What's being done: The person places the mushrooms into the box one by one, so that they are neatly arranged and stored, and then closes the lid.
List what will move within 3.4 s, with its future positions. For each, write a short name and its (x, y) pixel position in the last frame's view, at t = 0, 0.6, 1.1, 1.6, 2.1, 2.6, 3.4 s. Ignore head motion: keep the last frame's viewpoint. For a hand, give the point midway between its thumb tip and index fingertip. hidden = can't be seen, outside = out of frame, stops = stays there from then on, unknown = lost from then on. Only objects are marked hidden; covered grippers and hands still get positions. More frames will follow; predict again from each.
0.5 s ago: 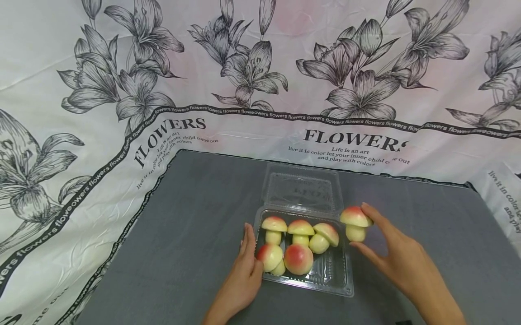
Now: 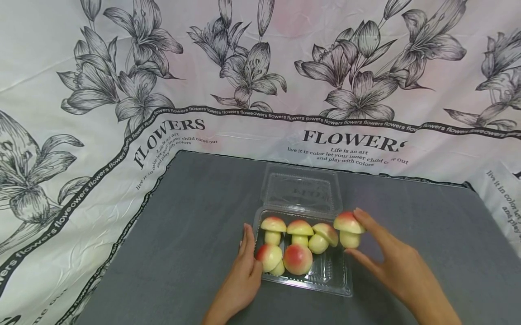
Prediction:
yellow mushroom with red-tinted cap: (349, 229) (342, 237) (331, 247) (328, 251) (326, 253) (327, 255) (324, 266)
right hand: (356, 231) (348, 239) (338, 250) (335, 254) (334, 258) (337, 254) (327, 267)

